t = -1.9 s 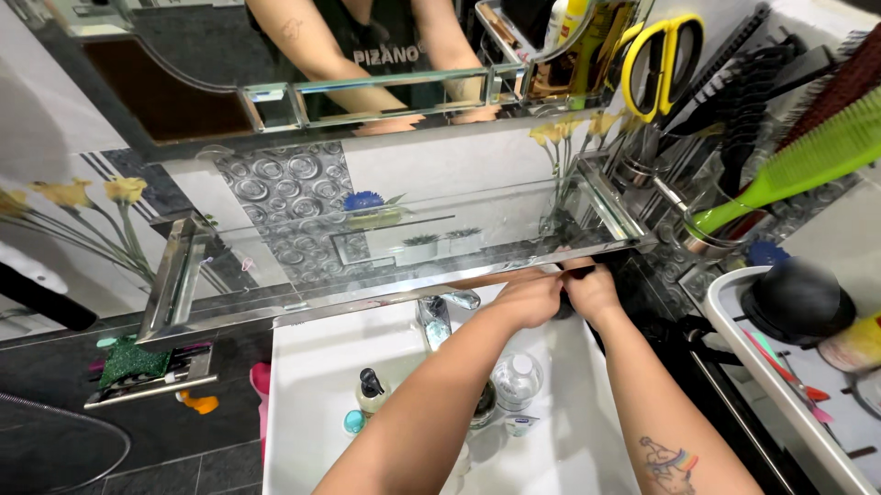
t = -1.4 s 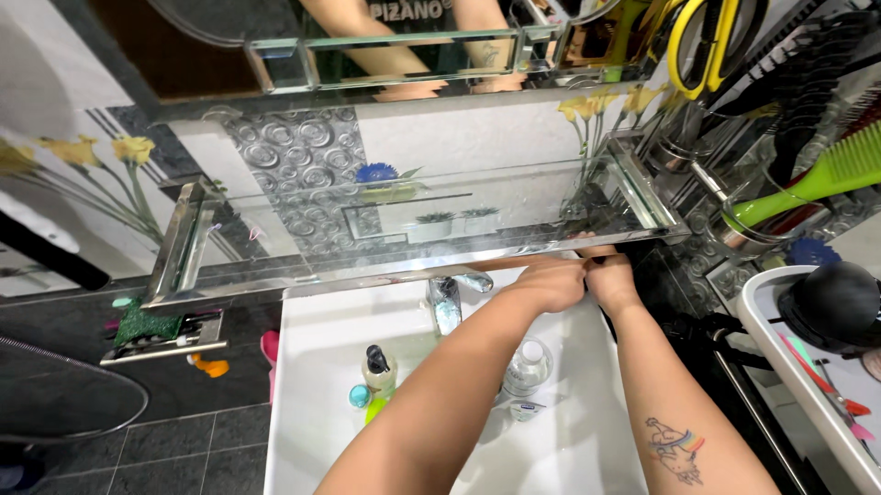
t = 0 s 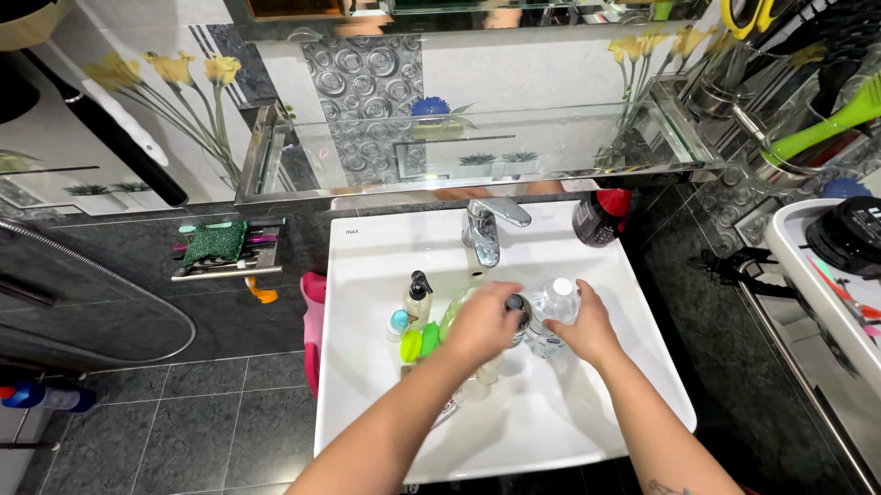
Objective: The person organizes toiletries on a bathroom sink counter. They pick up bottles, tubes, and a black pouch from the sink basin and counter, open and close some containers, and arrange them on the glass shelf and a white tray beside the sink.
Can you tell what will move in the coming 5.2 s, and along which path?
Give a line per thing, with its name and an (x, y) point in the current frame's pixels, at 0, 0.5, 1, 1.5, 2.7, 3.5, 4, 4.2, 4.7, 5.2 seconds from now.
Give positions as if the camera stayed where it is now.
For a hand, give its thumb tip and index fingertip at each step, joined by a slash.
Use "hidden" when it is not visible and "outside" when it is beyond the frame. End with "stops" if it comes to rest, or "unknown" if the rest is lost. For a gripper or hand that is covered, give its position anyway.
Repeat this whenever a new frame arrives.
large clear bottle with white cap: (555, 311) (555, 310) (556, 311) (555, 312) (586, 307) (602, 276) (603, 248) (613, 247) (638, 235) (707, 14)
white toothpaste tube with strawberry picture: (546, 344) (546, 344) (550, 347) (551, 345) (621, 342) (631, 319) (630, 309) (627, 312) (659, 303) (689, 262)
left hand: (514, 313)/(516, 288) (552, 311)/(561, 268) (554, 326)/(566, 270) (553, 326)/(570, 275) (590, 324)/(608, 277) (618, 298)/(633, 229) (648, 276)/(577, 194) (649, 277)/(593, 201) (692, 261)/(650, 146) (785, 11)/outside
right hand: (547, 325)/(583, 281) (549, 365)/(579, 342) (536, 360)/(551, 346) (542, 353)/(554, 341) (614, 349)/(611, 342) (637, 318)/(617, 302) (633, 311)/(619, 288) (630, 311)/(611, 291) (656, 299)/(639, 293) (654, 275)/(685, 265)

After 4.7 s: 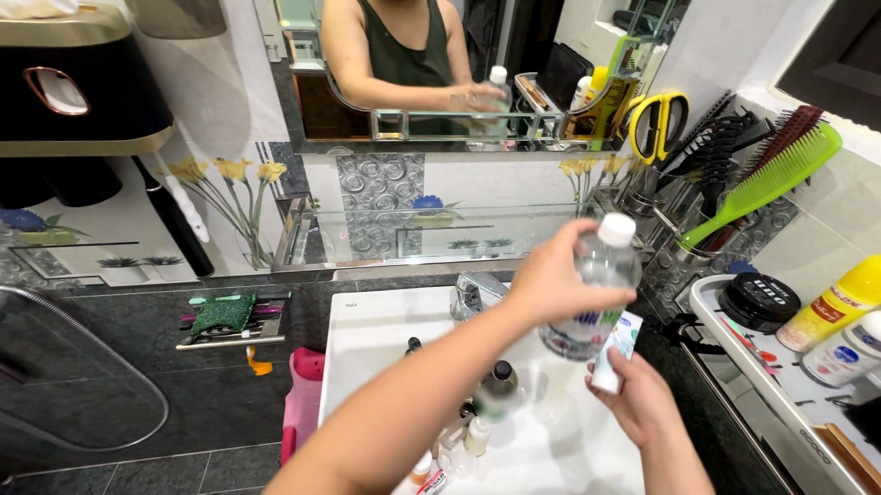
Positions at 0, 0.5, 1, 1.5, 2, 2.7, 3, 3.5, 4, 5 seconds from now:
large clear bottle with white cap: (591, 290) (612, 152) (599, 177) (610, 182) (610, 182) (605, 181) stops
white toothpaste tube with strawberry picture: (617, 352) (630, 314) (631, 313) (640, 301) (656, 286) (646, 210) (636, 214) stops
left hand: (625, 301)/(590, 227) (652, 152)/(623, 85) (633, 173)/(610, 117) (642, 180)/(623, 123) (643, 185)/(610, 122) (611, 200)/(587, 152) (608, 202)/(584, 155) (609, 220)/(580, 174) (599, 260)/(599, 236) (499, 387)/(503, 366)
right hand: (614, 349)/(602, 346) (608, 324)/(630, 317) (614, 325)/(636, 318) (621, 311)/(643, 306) (634, 287)/(661, 274) (620, 215)/(660, 205) (610, 220)/(647, 213) (606, 225)/(662, 211) (597, 269)/(636, 246) (496, 397)/(520, 356)

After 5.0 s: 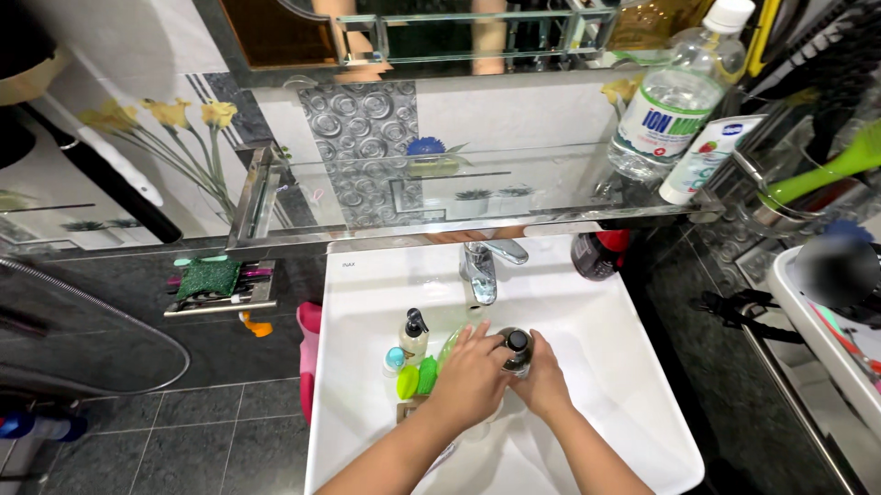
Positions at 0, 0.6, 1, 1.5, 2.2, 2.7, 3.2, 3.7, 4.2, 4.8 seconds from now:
dark bottle with black cap and green label: (515, 352) (525, 339) (559, 326) (408, 330) (309, 305) (362, 250) (387, 237) (387, 250) (391, 258) (391, 258)
left hand: (504, 380)/(510, 356) (498, 376)/(515, 358) (536, 382)/(512, 304) (431, 370)/(390, 301) (341, 329)/(300, 292) (386, 276)/(361, 243) (411, 260)/(398, 233) (389, 275)/(373, 251) (418, 368)/(419, 370) (458, 382)/(446, 346)
right hand: (505, 377)/(534, 330) (511, 358)/(540, 319) (546, 344)/(585, 288) (403, 353)/(421, 278) (373, 363)/(384, 315) (451, 341)/(464, 310) (503, 336)/(512, 315) (496, 340)/(503, 322) (468, 344)/(459, 321) (474, 341)/(467, 324)

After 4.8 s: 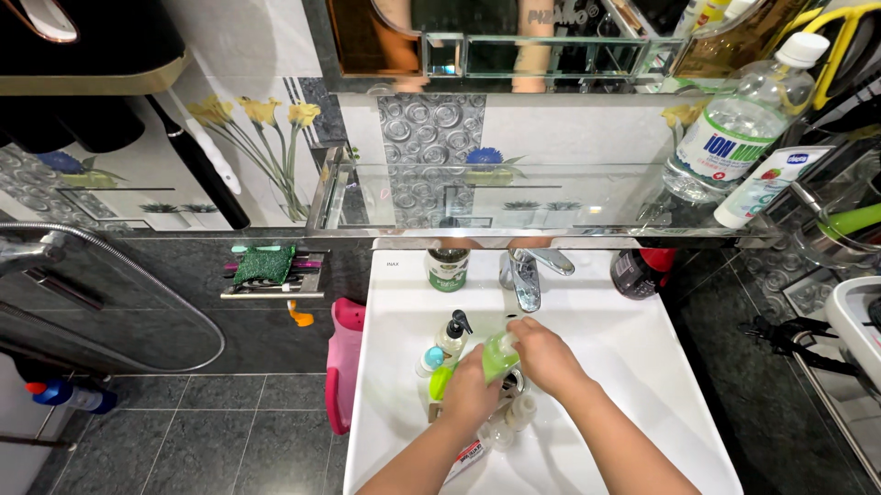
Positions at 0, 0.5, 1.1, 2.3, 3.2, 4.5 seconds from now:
dark bottle with black cap and green label: (447, 263) (447, 263) (447, 263) (447, 263) (445, 247) (434, 236)
light green pump bottle: (498, 355) (510, 347) (521, 338) (383, 301) (393, 239) (398, 243)
left hand: (497, 385)/(486, 350) (512, 373)/(489, 334) (530, 374)/(500, 329) (398, 327)/(358, 313) (410, 242)/(375, 246) (410, 255)/(379, 243)
right hand: (517, 347)/(511, 330) (529, 340)/(523, 323) (536, 332)/(530, 316) (399, 333)/(410, 278) (446, 269)/(478, 233) (417, 236)/(442, 194)

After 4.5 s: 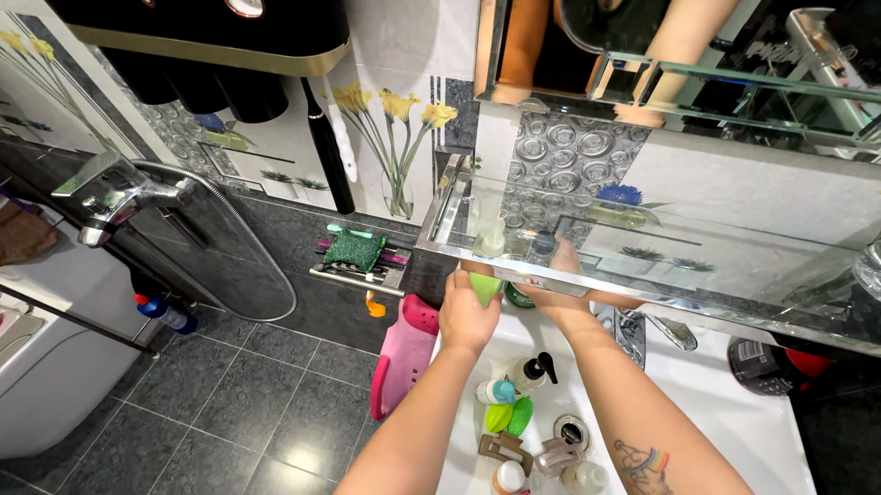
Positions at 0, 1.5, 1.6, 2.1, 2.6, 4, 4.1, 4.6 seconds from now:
dark bottle with black cap and green label: (529, 278) (527, 302) stops
light green pump bottle: (485, 272) (479, 299) stops
clear bottle with black pump: (530, 374) (529, 380) (528, 379) (533, 391) (528, 352) (475, 134) (474, 134) (475, 120)
white spray bottle with teal cap: (496, 392) (498, 389) (498, 387) (483, 386) (459, 350) (421, 142) (422, 142) (432, 152)
left hand: (499, 295)/(468, 273) (495, 409)/(494, 382) (494, 408)/(492, 383) (485, 422)/(471, 391) (457, 405)/(454, 337) (434, 163)/(407, 125) (435, 163)/(409, 124) (445, 172)/(426, 135)
right hand: (510, 275)/(549, 234) (511, 395)/(528, 364) (509, 394)/(526, 366) (514, 415)/(531, 387) (508, 380)/(530, 325) (455, 128)/(497, 82) (453, 125)/(497, 81) (451, 115)/(508, 78)

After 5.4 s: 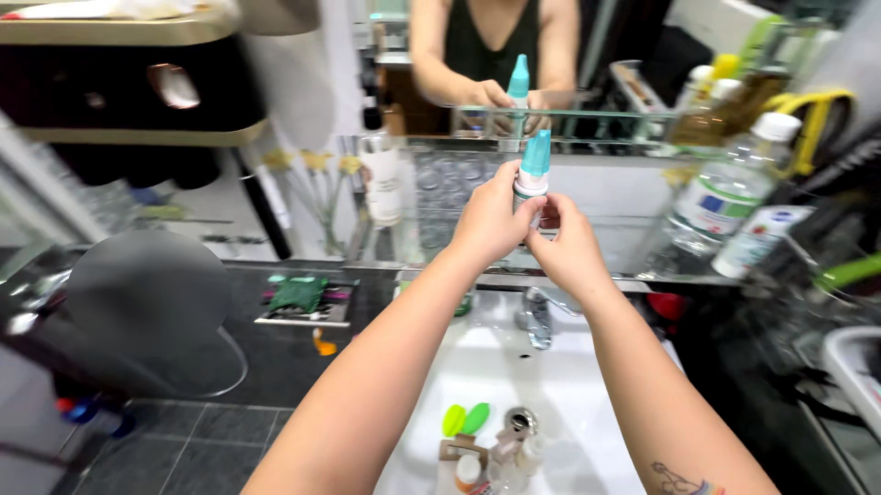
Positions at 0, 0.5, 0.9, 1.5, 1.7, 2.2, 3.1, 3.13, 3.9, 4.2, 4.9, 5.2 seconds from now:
white spray bottle with teal cap: (531, 179) (652, 202) (661, 201) (668, 192) (670, 190) (671, 185) (666, 205) stops
small cream bottle with white cap: (528, 453) (528, 453) (528, 453) (528, 453) (528, 453) (528, 453) (528, 453) (528, 453) (541, 450) (558, 433) (696, 291) (695, 213)
left hand: (541, 201)/(524, 167) (666, 235)/(642, 207) (667, 228)/(650, 203) (666, 216)/(656, 192) (670, 212)/(662, 186) (670, 213)/(659, 178) (515, 446)/(519, 426) (514, 453)/(518, 430) (533, 474)/(531, 434) (551, 450)/(549, 418) (705, 336)/(688, 290) (701, 253)/(680, 224)
right hand: (524, 228)/(537, 201) (635, 240)/(654, 221) (645, 238)/(675, 223) (638, 246)/(669, 216) (638, 247)/(668, 217) (647, 258)/(668, 232) (559, 461)/(562, 427) (557, 469)/(562, 430) (533, 461)/(540, 440) (546, 444)/(561, 428) (700, 318)/(691, 299) (695, 282)/(694, 256)

